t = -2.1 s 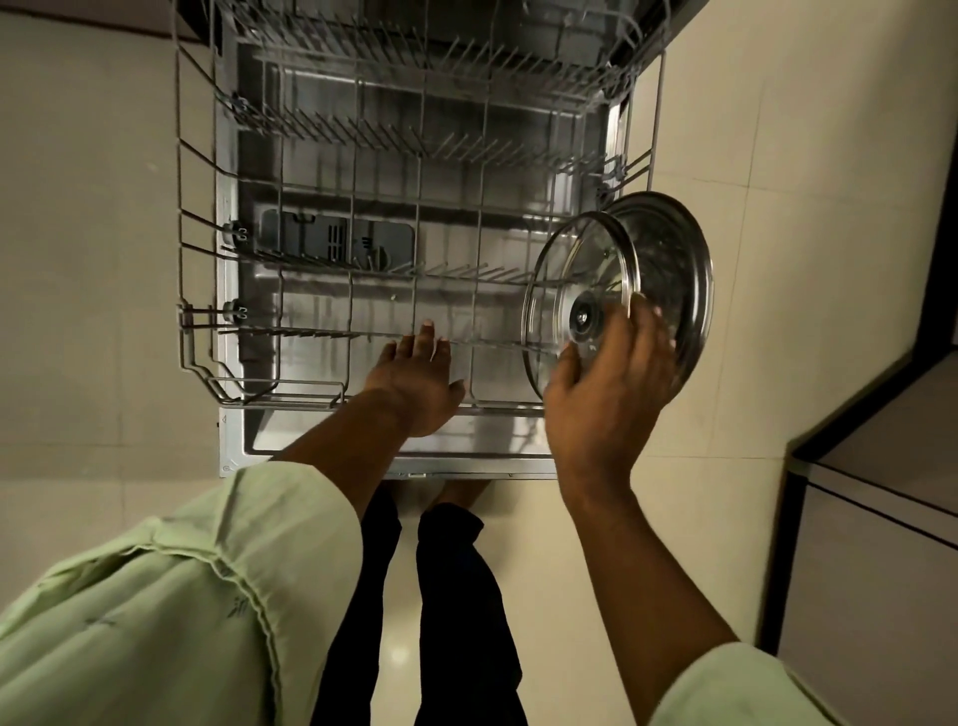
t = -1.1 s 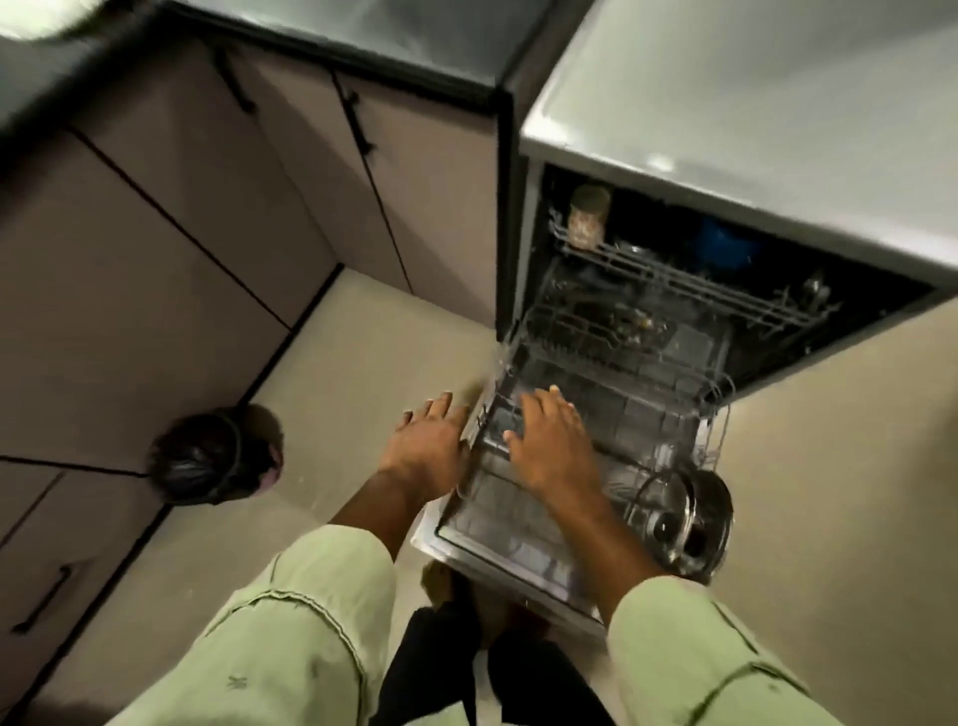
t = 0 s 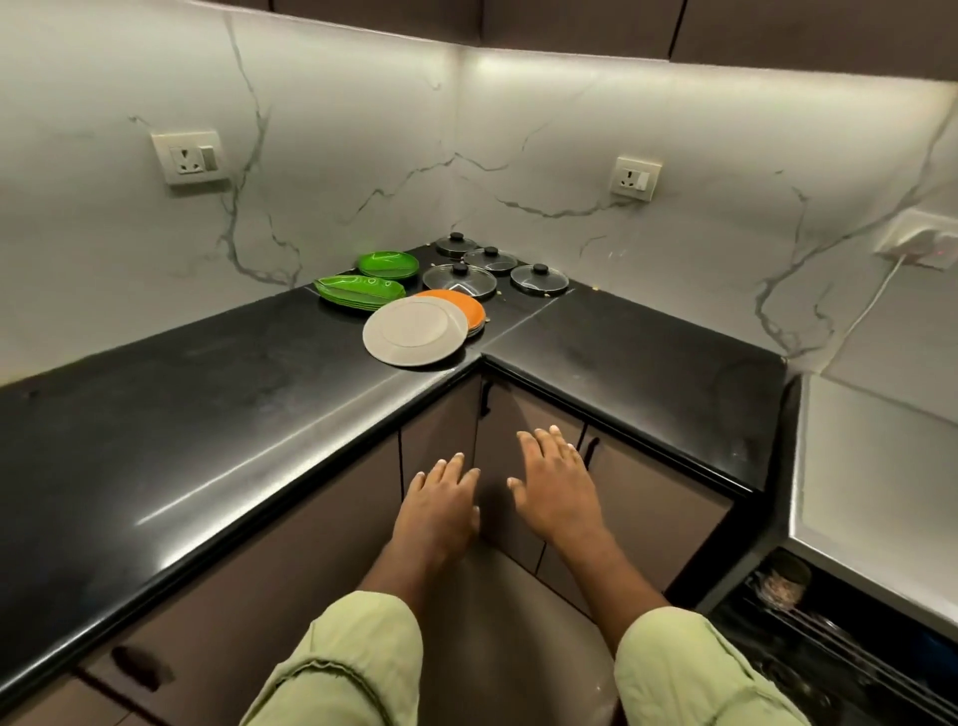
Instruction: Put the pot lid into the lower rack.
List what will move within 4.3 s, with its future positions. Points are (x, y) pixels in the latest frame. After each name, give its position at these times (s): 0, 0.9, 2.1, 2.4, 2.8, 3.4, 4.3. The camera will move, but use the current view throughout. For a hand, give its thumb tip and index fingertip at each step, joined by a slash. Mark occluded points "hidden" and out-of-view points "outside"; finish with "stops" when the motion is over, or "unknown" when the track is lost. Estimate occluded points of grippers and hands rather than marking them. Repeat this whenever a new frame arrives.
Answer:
large glass pot lid with black knob: (460, 280) (460, 280) (460, 280) (460, 278) (459, 278) (456, 261) (521, 279)
left hand: (478, 502)/(479, 456) (504, 362)/(501, 330) (510, 339)/(510, 313) (511, 342)/(510, 313) (510, 343)/(509, 315) (511, 342)/(509, 314) (507, 351)/(510, 313)
right hand: (508, 472)/(522, 421) (532, 336)/(540, 309) (492, 297)/(483, 286) (481, 297)/(468, 280) (477, 295)/(457, 286) (476, 273)/(477, 273) (536, 289)/(546, 283)

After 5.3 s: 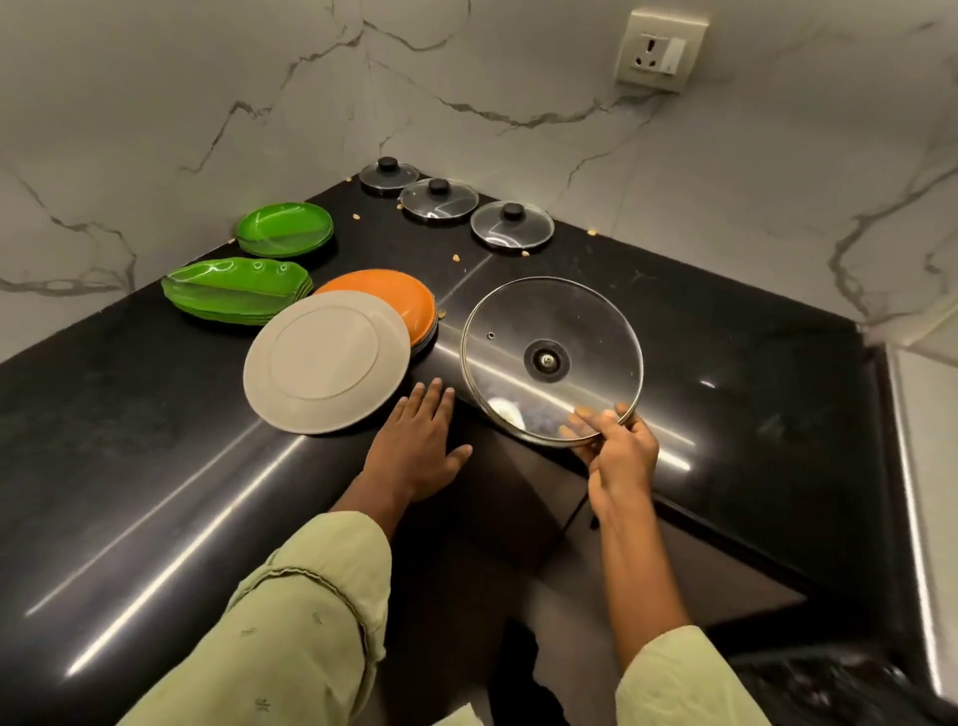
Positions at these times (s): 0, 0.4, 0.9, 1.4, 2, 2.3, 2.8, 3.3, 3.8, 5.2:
large glass pot lid with black knob: (551, 361) (593, 523) outside outside outside outside outside outside outside outside
left hand: (470, 442)/(448, 380) (463, 596)/(443, 506) outside outside outside outside outside outside outside outside
right hand: (597, 416)/(614, 405) (652, 591)/(671, 575) outside outside outside outside outside outside outside outside

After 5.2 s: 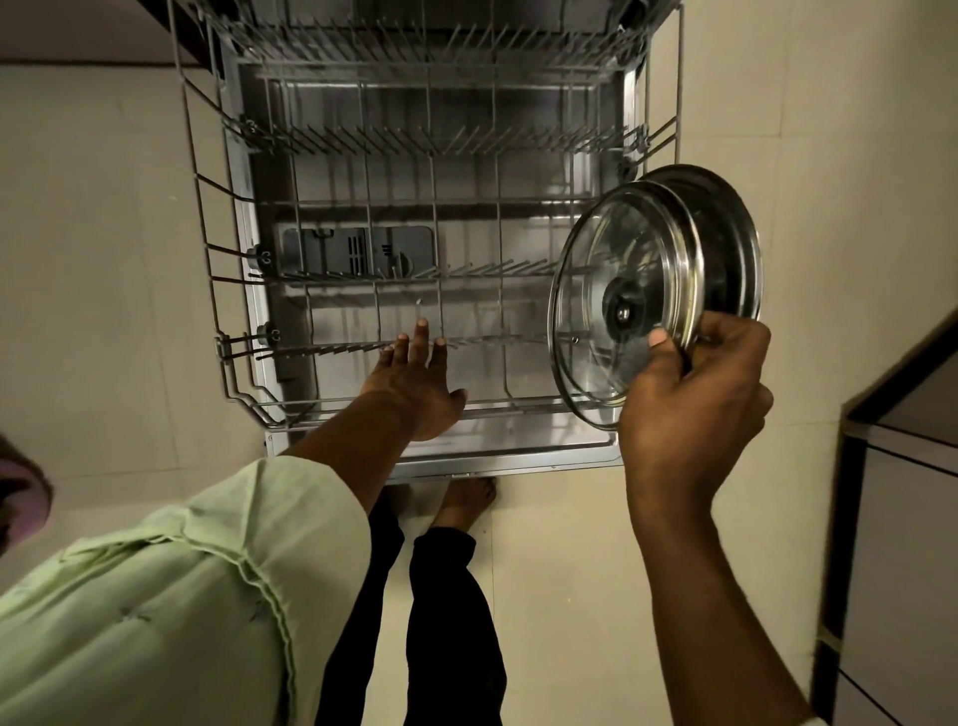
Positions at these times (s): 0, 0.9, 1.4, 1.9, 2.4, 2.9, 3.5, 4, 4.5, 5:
large glass pot lid with black knob: (626, 307) (613, 279) (617, 287) (604, 285) (617, 299) (598, 304) (547, 293) (542, 303) (609, 303) (613, 299)
right hand: (668, 331)/(701, 325) (641, 298)/(687, 270) (647, 327)/(688, 310) (652, 310)/(691, 302) (657, 322)/(696, 318) (638, 330)/(677, 325) (563, 289)/(579, 275) (556, 311)/(588, 283) (659, 335)/(678, 304) (665, 324)/(684, 287)

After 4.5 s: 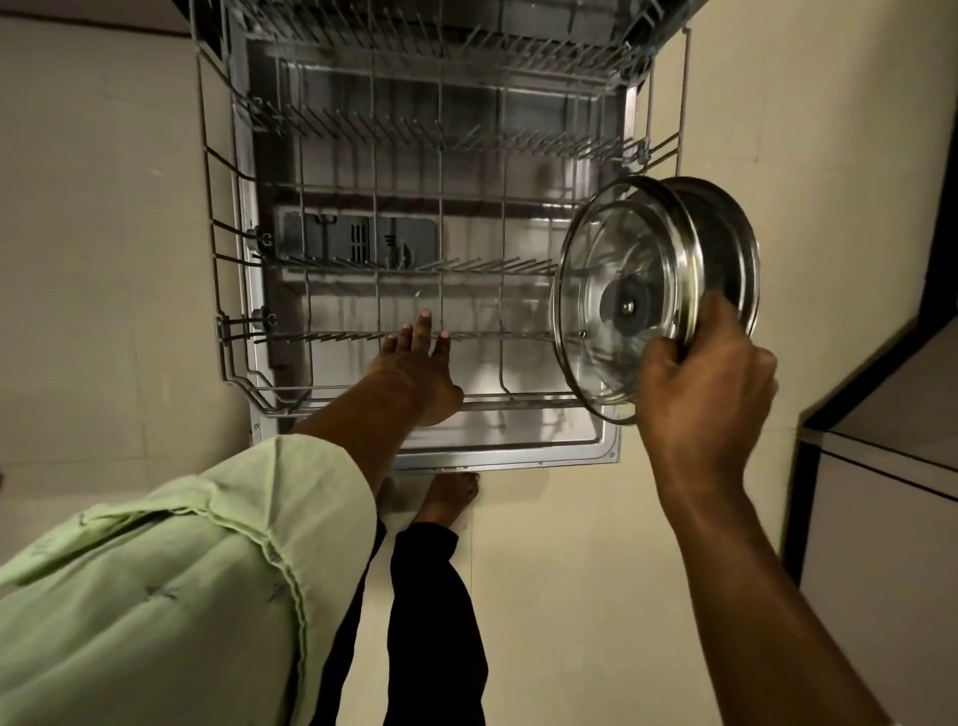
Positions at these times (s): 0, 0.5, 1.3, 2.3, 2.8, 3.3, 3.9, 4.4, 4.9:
large glass pot lid with black knob: (627, 301) (629, 297) (626, 290) (606, 306) (599, 308) (607, 307) (603, 298) (593, 309) (600, 295)
right hand: (676, 332)/(691, 305) (679, 323)/(696, 289) (672, 305)/(693, 259) (648, 329)/(662, 303) (628, 329)/(650, 291) (640, 320)/(660, 288) (648, 307)/(665, 281) (636, 313)/(658, 288) (641, 285)/(662, 260)

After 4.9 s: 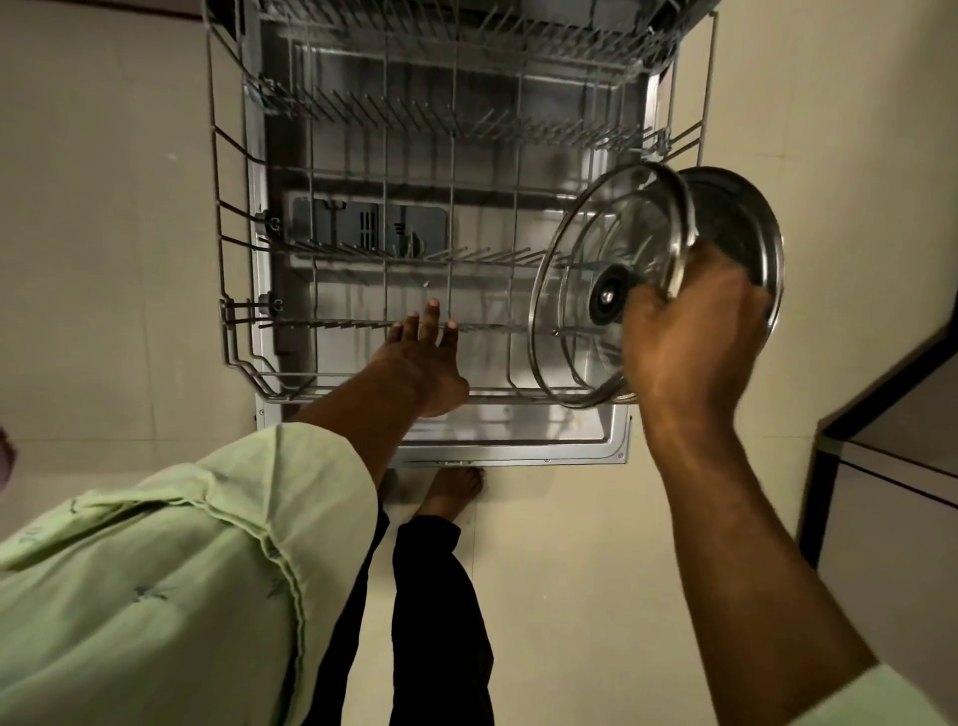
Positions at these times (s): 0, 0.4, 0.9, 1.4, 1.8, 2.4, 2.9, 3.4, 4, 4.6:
large glass pot lid with black knob: (611, 286) (646, 287) (652, 295) (639, 295) (647, 290) (651, 290) (611, 296) (570, 284) (561, 295) (565, 308)
left hand: (462, 378)/(452, 312) (464, 378)/(452, 312) (464, 378)/(452, 313) (462, 378)/(450, 313) (464, 378)/(451, 312) (463, 378)/(452, 312) (465, 380)/(453, 313) (464, 379)/(452, 312) (460, 369)/(449, 312) (440, 378)/(428, 324)
right hand: (655, 275)/(678, 250) (695, 301)/(711, 265) (700, 312)/(711, 271) (673, 311)/(700, 267) (692, 298)/(711, 262) (710, 296)/(717, 275) (649, 311)/(675, 276) (584, 269)/(603, 248) (559, 302)/(588, 273) (545, 373)/(612, 332)

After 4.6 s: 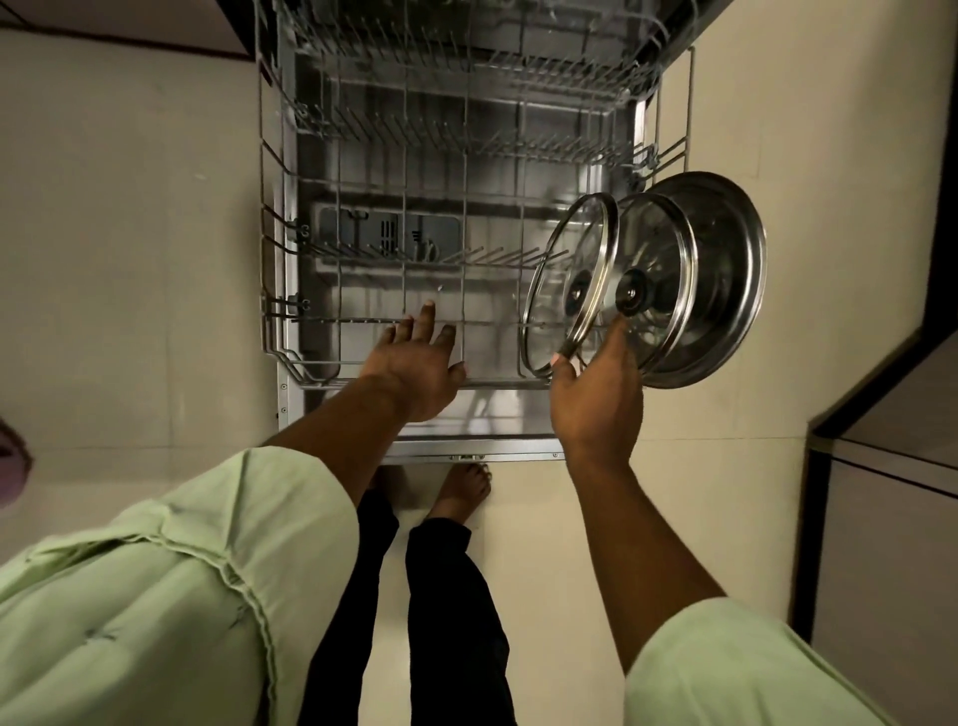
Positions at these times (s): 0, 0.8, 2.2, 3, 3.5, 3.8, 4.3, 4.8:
left hand: (464, 361)/(450, 315) (243, 322)/(163, 162) unknown
right hand: (561, 350)/(619, 312) (389, 318)/(526, 192) unknown

